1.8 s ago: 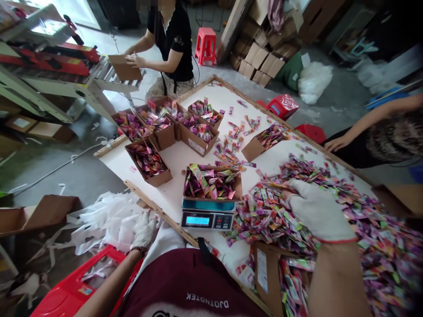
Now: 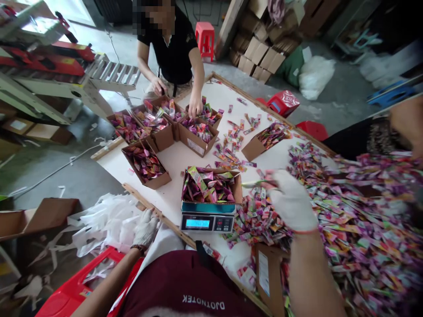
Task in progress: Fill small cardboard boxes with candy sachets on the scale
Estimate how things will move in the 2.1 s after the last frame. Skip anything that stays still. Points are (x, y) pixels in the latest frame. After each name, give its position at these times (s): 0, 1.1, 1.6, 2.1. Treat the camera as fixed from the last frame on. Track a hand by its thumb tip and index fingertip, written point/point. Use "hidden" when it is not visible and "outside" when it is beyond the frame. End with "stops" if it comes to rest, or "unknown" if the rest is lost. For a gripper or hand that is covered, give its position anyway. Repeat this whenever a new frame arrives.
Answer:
small cardboard box of candy sachets: (211, 188) hidden (202, 130) (202, 130)
small cardboard box of candy sachets: (266, 141) (266, 141) (265, 148) (219, 187)
left hand: (156, 215)/(155, 209) (159, 186)/(159, 181) unknown

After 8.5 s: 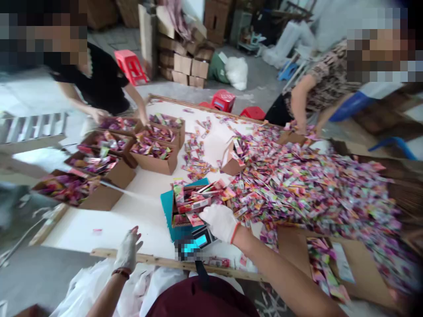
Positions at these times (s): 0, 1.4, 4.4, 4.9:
small cardboard box of candy sachets: (195, 204) (155, 164) stops
left hand: (138, 229)/(139, 227) (140, 259)/(142, 250) (153, 173)/(154, 178) (144, 260)/(144, 259)
right hand: (204, 220)/(197, 222) (218, 189)/(210, 184) (217, 213)/(215, 216) (208, 199)/(209, 183)

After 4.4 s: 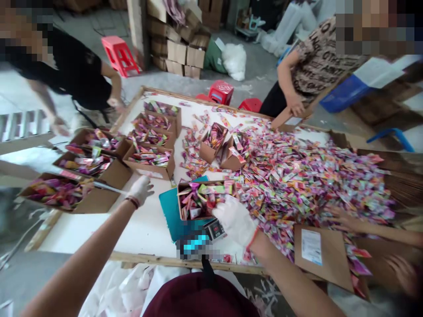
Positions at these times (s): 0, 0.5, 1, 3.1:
left hand: (150, 173)/(152, 178) (146, 262)/(146, 260) (147, 268)/(149, 264) (155, 235)/(153, 231)
right hand: (219, 214)/(217, 217) (210, 202)/(210, 185) (185, 208)/(182, 196) (257, 216)/(257, 213)

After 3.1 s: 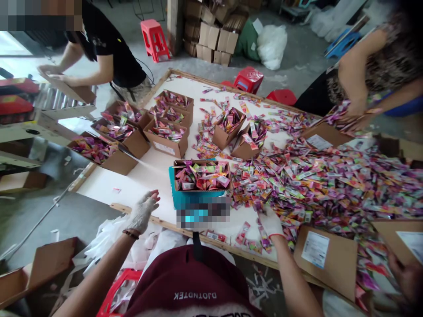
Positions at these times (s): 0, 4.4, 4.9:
small cardboard box of candy sachets: (202, 177) hidden (120, 184)
handful of candy sachets: hidden (230, 170) (216, 170)
right hand: (259, 204)/(260, 201) (245, 171)/(240, 170) (220, 171)/(215, 162)

